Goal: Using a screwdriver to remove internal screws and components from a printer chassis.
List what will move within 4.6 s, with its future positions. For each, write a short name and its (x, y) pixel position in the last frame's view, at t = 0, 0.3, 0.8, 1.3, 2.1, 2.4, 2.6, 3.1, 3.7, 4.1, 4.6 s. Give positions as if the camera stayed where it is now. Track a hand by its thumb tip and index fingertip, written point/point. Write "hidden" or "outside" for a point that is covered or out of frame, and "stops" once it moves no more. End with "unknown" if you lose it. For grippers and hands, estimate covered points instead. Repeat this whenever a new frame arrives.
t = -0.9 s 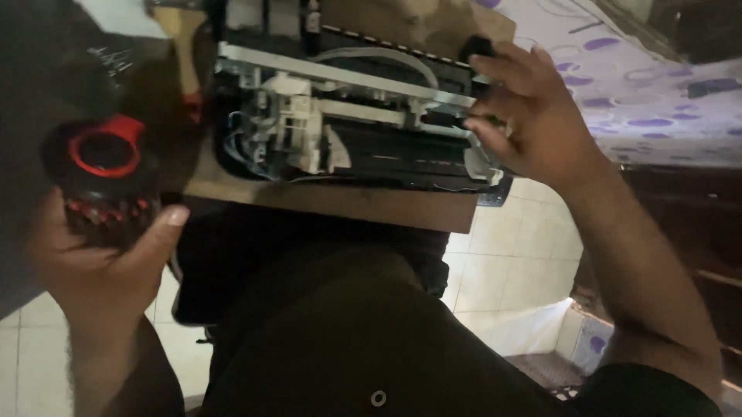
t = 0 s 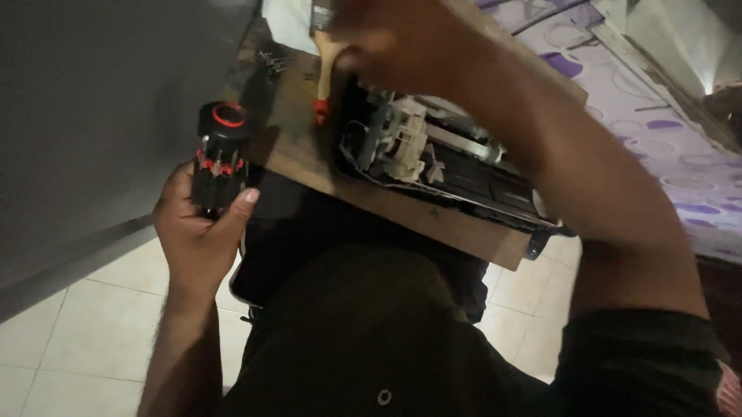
black and red multi-bit screwdriver: (220, 160) (312, 184) (533, 283) (622, 245) (630, 228) (630, 229) (628, 228) (654, 263) (584, 288) (598, 279) (612, 272)
open printer chassis: (452, 145) (452, 145) (452, 145) (452, 145) (452, 145) (452, 145) (452, 145) (473, 133) (496, 186) (495, 187) (521, 220)
left hand: (250, 189)/(226, 175) (324, 225)/(311, 190) (456, 291)/(470, 247) (293, 143)/(296, 122) (303, 119)/(308, 86) (303, 104)/(295, 73) (294, 105)/(279, 55) (324, 138)/(331, 161) (388, 250)/(379, 258) (373, 154)/(398, 111) (386, 218)/(404, 209)
right hand: (333, 53)/(335, 40) (474, 220)/(480, 162) (522, 316)/(518, 260) (604, 261)/(596, 223) (622, 240)/(606, 206) (620, 243)/(604, 209) (621, 242)/(605, 207) (636, 266)/(627, 246) (563, 281)/(565, 280) (574, 272)/(579, 271) (591, 265)/(598, 260)

